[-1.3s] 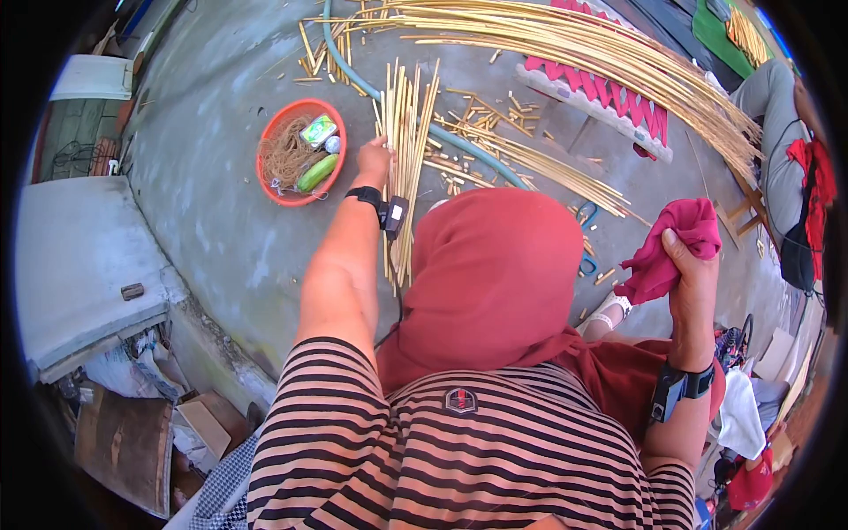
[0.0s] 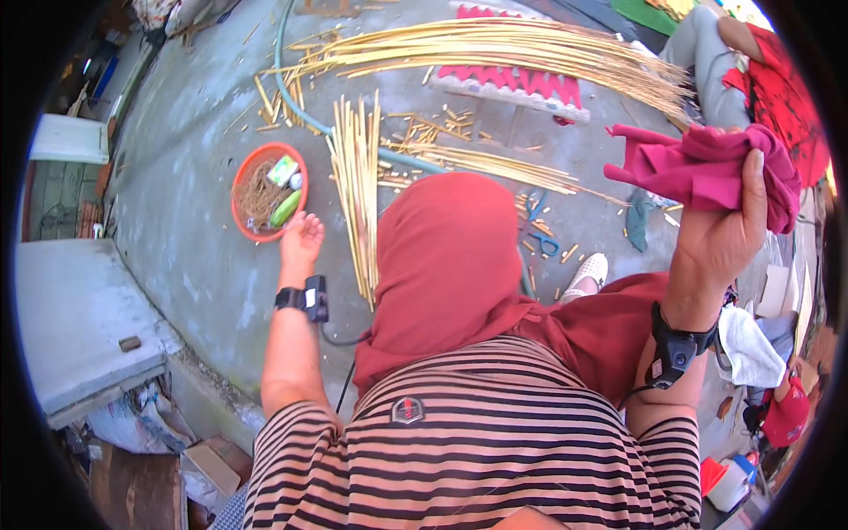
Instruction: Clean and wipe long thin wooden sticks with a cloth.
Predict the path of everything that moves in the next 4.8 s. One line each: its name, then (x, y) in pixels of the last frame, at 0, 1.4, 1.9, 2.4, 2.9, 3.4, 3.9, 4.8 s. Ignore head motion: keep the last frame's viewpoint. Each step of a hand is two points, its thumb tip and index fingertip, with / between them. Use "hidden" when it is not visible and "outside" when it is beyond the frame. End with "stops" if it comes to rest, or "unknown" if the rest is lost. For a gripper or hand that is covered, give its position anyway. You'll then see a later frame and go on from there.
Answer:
magenta cloth: (709, 170) (734, 255) (730, 257) (732, 257) (731, 264) (757, 189) (716, 113) (650, 86)
pair of long thin wooden sticks: (488, 166) (488, 166) (488, 166) (488, 166) (508, 172) (579, 167) outside (584, 100)
left hand: (302, 222)/(302, 212) (518, 208)/(513, 175) (507, 202)/(512, 178) (500, 183)/(502, 176) (523, 172)/(522, 175) (583, 190)/(583, 192) (534, 18)/(545, 21) (576, 119)/(576, 131)
right hand: (757, 162)/(745, 136) (769, 244)/(760, 213) (766, 247)/(759, 216) (766, 247)/(761, 218) (759, 251)/(756, 239) (744, 180)/(761, 173) (736, 91)/(735, 81) (668, 71)/(667, 59)

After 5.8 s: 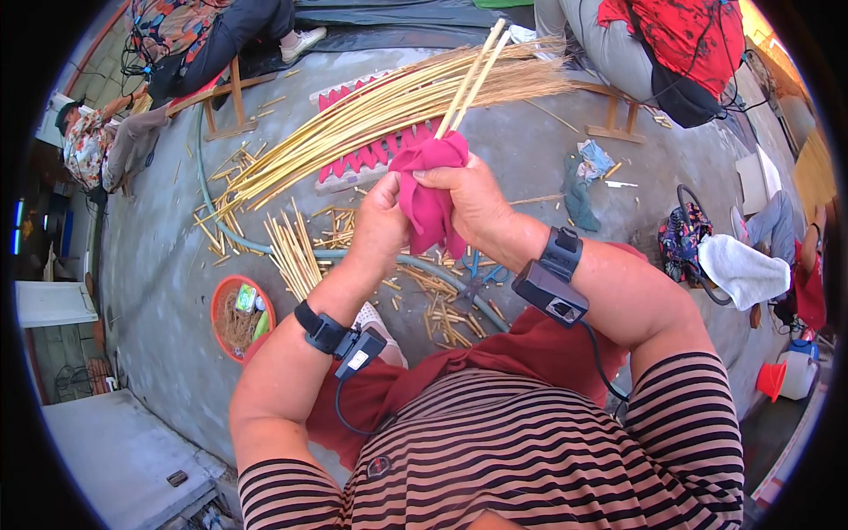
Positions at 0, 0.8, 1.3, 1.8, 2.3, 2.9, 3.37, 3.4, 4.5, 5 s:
magenta cloth: (428, 189) (547, 105) (456, 219) (495, 170) (516, 146) (440, 220) (489, 171) (492, 169) (435, 208) (502, 167)
pair of long thin wooden sticks: (448, 126) (465, 147) (474, 145) (462, 152) (422, 164) (474, 184) (479, 202) (479, 203) (458, 145) (432, 201)
left hand: (425, 189)/(426, 175) (390, 208)/(389, 210) (443, 192)/(439, 190) (410, 216)/(405, 210) (359, 225)/(355, 223) (422, 223)/(423, 245) (409, 234)/(421, 254) (408, 237)/(419, 257) (421, 215)/(419, 230) (378, 250)/(379, 265)
right hand: (421, 174)/(422, 152) (565, 71)/(565, 64) (444, 187)/(439, 181) (498, 137)/(494, 130) (534, 103)/(529, 95) (431, 217)/(422, 195) (495, 139)/(490, 124) (500, 137)/(494, 122) (420, 191)/(422, 172) (509, 124)/(503, 119)

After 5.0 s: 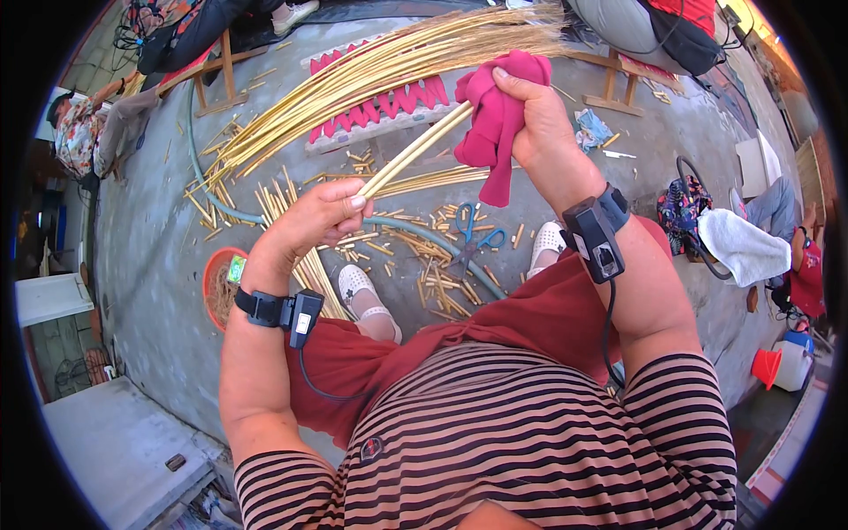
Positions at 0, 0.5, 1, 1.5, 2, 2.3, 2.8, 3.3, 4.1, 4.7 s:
magenta cloth: (496, 113) (414, 187) (444, 118) (437, 113) (522, 79) (551, 78) (416, 185) (507, 89) (414, 194) (500, 118)
pair of long thin wooden sticks: (421, 146) (394, 237) (440, 133) (447, 97) (413, 130) (343, 103) (444, 102) (392, 130) (468, 134) (472, 170)
left hand: (365, 198)/(366, 214) (363, 244)/(356, 243) (364, 162)/(356, 167) (395, 167)/(401, 183) (337, 192)/(337, 202) (304, 177)/(302, 188) (394, 162)/(388, 172) (326, 192)/(317, 204) (407, 205)/(415, 225) (399, 212)/(399, 233)
right hand: (502, 69)/(495, 66) (409, 203)/(403, 171) (443, 95)/(447, 83) (438, 91)/(443, 77) (534, 54)/(537, 44) (587, 48)/(576, 42) (405, 160)/(406, 141) (526, 59)/(523, 45) (415, 185)/(406, 147) (525, 92)/(507, 73)

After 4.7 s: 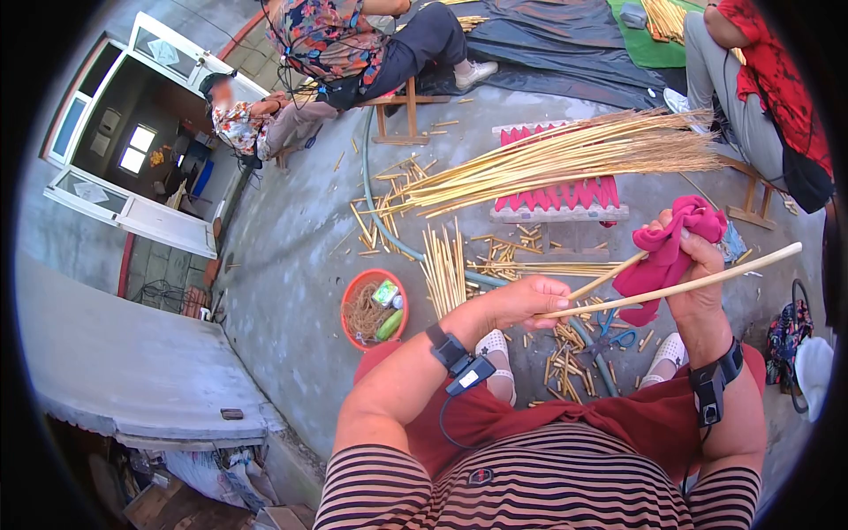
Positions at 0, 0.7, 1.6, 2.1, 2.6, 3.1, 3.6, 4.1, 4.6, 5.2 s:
magenta cloth: (665, 249) (589, 271) (655, 240) (673, 241) (605, 272) (678, 224) (588, 278) (585, 313) (577, 330) (588, 338)
pair of long thin wooden sticks: (636, 285) (606, 209) (571, 248) (534, 218) (645, 249) (612, 280) (603, 228) (559, 217) (470, 217) (484, 234)
left hand: (572, 302)/(566, 318) (584, 254)/(586, 249) (529, 271)/(529, 277) (513, 265)/(515, 276) (585, 291)/(582, 322) (547, 295)/(538, 318) (581, 285)/(589, 292) (560, 244)/(568, 229) (434, 180)/(443, 181) (442, 185)/(449, 186)
right hand: (686, 232)/(677, 211) (597, 262)/(599, 232) (666, 207)/(666, 198) (682, 215)/(683, 202) (604, 271)/(605, 244) (703, 199)/(698, 179) (602, 261)/(605, 232) (571, 307)/(573, 278) (568, 339)/(565, 313) (565, 288)/(552, 289)

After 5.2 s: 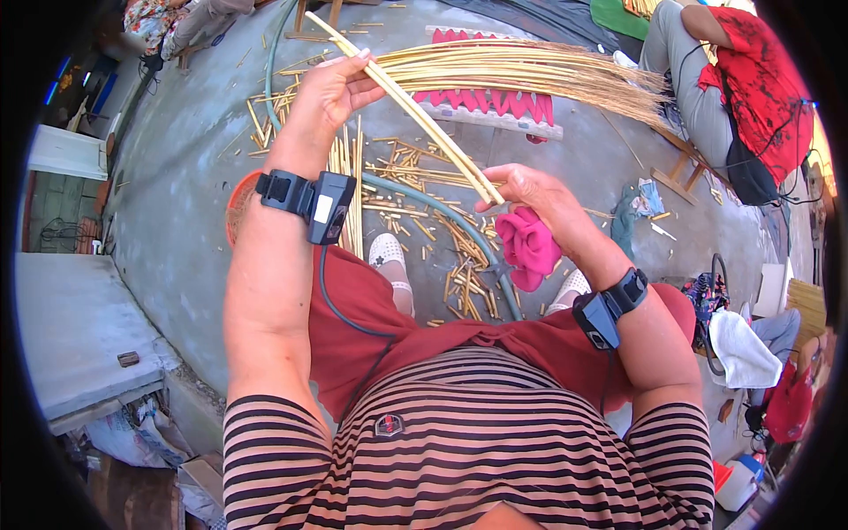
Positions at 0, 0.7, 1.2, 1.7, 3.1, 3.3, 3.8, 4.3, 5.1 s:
magenta cloth: (527, 245) (520, 282) (510, 289) (508, 292) (524, 274) (524, 273) (525, 279) (551, 276) (534, 258)
pair of long thin wooden sticks: (411, 109) (438, 118) (439, 114) (444, 114) (437, 117) (432, 113) (429, 106) (481, 125) (466, 160)
left hand: (368, 52)/(374, 56) (425, 79)/(439, 83) (441, 96)/(452, 97) (451, 94)/(453, 97) (421, 67)/(430, 71) (416, 70)/(425, 73) (404, 58)/(413, 53) (492, 145)/(504, 137) (412, 75)/(419, 78)
right hand: (506, 182)/(486, 184) (484, 247)/(486, 246) (478, 256)/(486, 251) (474, 262)/(479, 254) (499, 231)/(491, 226) (500, 230)/(495, 221) (503, 239)/(504, 233) (524, 203)/(506, 228) (510, 210)/(495, 209)

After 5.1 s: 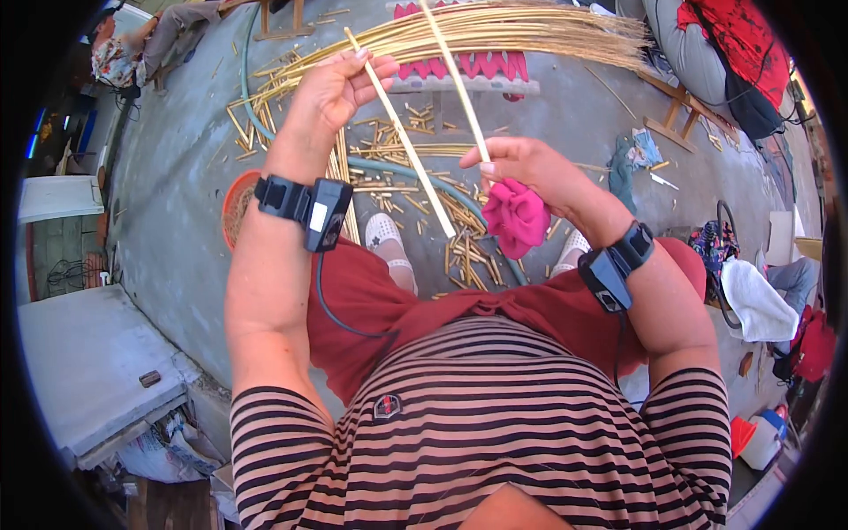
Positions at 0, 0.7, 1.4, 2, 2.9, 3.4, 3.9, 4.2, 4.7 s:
magenta cloth: (515, 216) (489, 233) (494, 234) (502, 234) (520, 140) (501, 146) (581, 90) (655, 102) (708, 150)
pair of long thin wooden sticks: (431, 126) (436, 126) (418, 65) (380, 39) (307, 240) (323, 170) stops
left hand: (365, 52)/(373, 53) (427, 73)/(439, 74) (426, 66)/(433, 58) (371, 26)/(381, 14) (325, 254)/(327, 250) (319, 227)/(315, 218) (262, 101)/(271, 89) (481, 122)/(490, 115) (475, 178)/(474, 160)
right hand: (482, 169)/(467, 170) (444, 181)/(435, 193) (453, 191)/(455, 187) (465, 201)/(469, 187) (530, 102)/(511, 99) (516, 110)/(499, 109) (617, 58)/(611, 38) (706, 86)/(696, 58) (744, 172)/(729, 128)

